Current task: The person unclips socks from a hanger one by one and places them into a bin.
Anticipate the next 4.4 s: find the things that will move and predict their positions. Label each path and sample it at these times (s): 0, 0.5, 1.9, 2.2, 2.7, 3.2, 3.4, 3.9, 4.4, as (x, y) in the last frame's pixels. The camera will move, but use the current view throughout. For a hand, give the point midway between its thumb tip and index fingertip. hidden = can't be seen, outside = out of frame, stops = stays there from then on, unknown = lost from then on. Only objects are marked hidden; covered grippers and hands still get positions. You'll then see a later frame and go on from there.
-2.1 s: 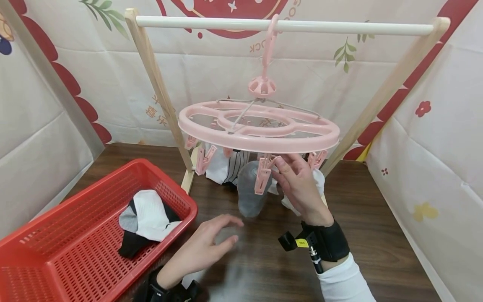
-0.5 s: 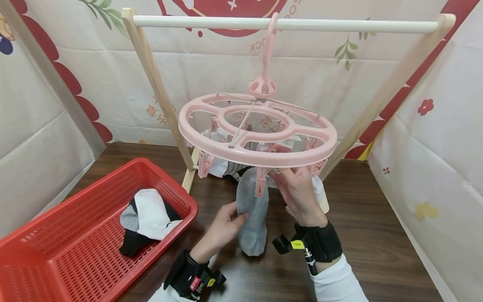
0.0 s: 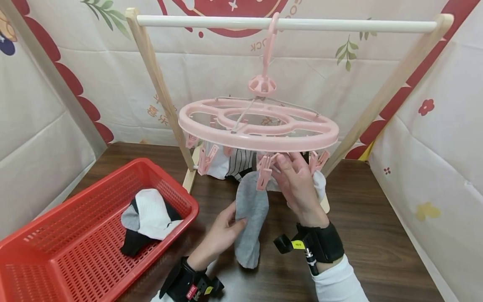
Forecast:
gray sock: (251, 219) (245, 219) (165, 191) (152, 184) (150, 194) (152, 198) stops
left hand: (256, 209) (249, 209) (169, 184) (158, 177) (144, 177) (152, 182) (158, 184) (183, 196) (201, 210)
right hand: (286, 148) (284, 154) (266, 213) (267, 219) (273, 222) (284, 224) (295, 221) (324, 203) (335, 164)

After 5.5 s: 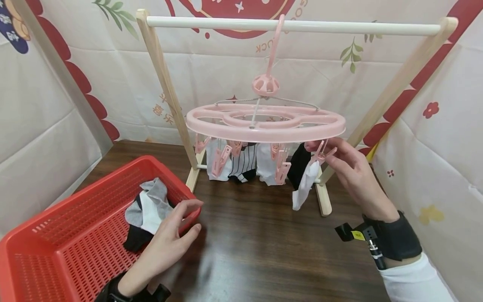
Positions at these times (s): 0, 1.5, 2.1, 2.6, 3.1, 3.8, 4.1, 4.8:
pink round clip hanger: (266, 121) (261, 119) (257, 120) stops
white sock: (306, 183) (291, 195) (274, 198) (259, 200) (250, 204) (251, 214) (250, 219) (243, 233)
left hand: (210, 216) (219, 225) (226, 226) (242, 208) (256, 199) (257, 214) (256, 217) (250, 230)
right hand: (328, 149) (316, 161) (291, 166) (276, 167) (267, 167) (269, 170) (268, 174) (280, 169)

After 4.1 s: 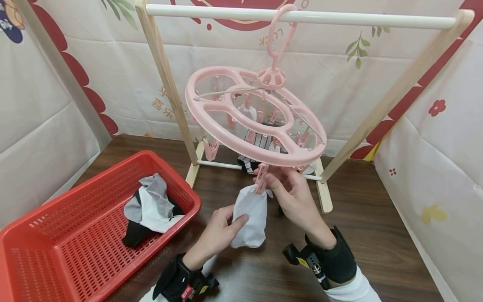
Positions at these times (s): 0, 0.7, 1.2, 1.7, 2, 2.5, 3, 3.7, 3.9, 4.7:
white sock: (251, 216) (244, 230) (240, 226) (235, 214) (219, 203) (184, 184) (165, 185) (158, 199) stops
left hand: (257, 214) (251, 228) (244, 222) (236, 212) (219, 200) (188, 176) (170, 177) (153, 188) (152, 182) (182, 183)
right hand: (270, 171) (284, 166) (288, 168) (291, 168) (290, 169) (290, 169) (287, 168) (289, 166) (292, 165) (291, 191)

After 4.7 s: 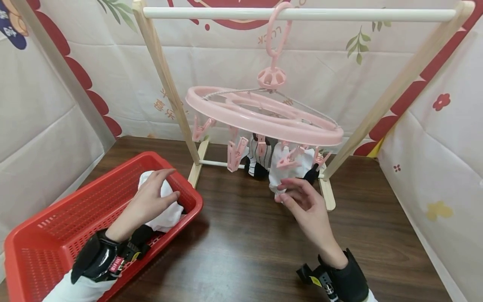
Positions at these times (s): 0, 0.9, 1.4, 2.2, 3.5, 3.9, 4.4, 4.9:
pink round clip hanger: (263, 115) (263, 115) (265, 114) (263, 115) (257, 115) (256, 115) (253, 114) (252, 114)
black sock: (311, 175) (311, 175) (311, 175) (305, 189) (282, 205) (272, 209) (258, 211) (250, 211)
left hand: (184, 182) (213, 194) (223, 204) (227, 212) (228, 216) (233, 219) (249, 214) (264, 204)
right hand: (291, 189) (339, 172) (329, 142) (324, 156) (306, 172) (297, 174) (281, 176) (271, 179)

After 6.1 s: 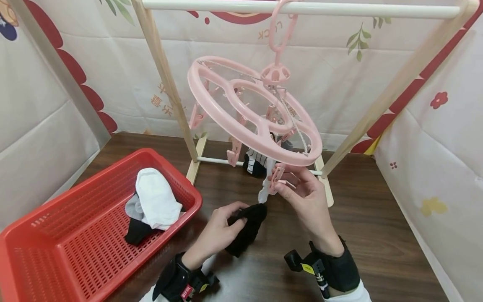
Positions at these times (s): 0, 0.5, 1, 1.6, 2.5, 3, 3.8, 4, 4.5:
black sock: (248, 227) (239, 219) (212, 201) (178, 186) (163, 189) stops
left hand: (257, 216) (249, 209) (220, 190) (178, 166) (150, 155) (162, 160) (198, 169) (205, 171) (216, 179)
right hand: (285, 175) (291, 173) (294, 173) (294, 174) (290, 176) (291, 173) (305, 181) (323, 174) (325, 143)

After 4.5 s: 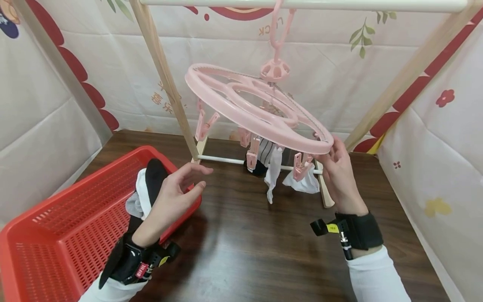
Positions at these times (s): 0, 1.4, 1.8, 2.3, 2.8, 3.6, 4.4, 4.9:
pink round clip hanger: (259, 108) (257, 109) (254, 109) (250, 108) (247, 105) (248, 103) (250, 104) (252, 105)
white sock: (302, 180) (295, 196) (289, 197) (277, 203) (259, 206) (243, 211) (228, 215) (222, 210)
left hand: (214, 178) (222, 191) (228, 196) (247, 211) (259, 214) (250, 212) (241, 214) (231, 208)
right hand: (326, 142) (313, 164) (307, 173) (292, 181) (275, 184) (257, 182) (268, 177) (268, 179)

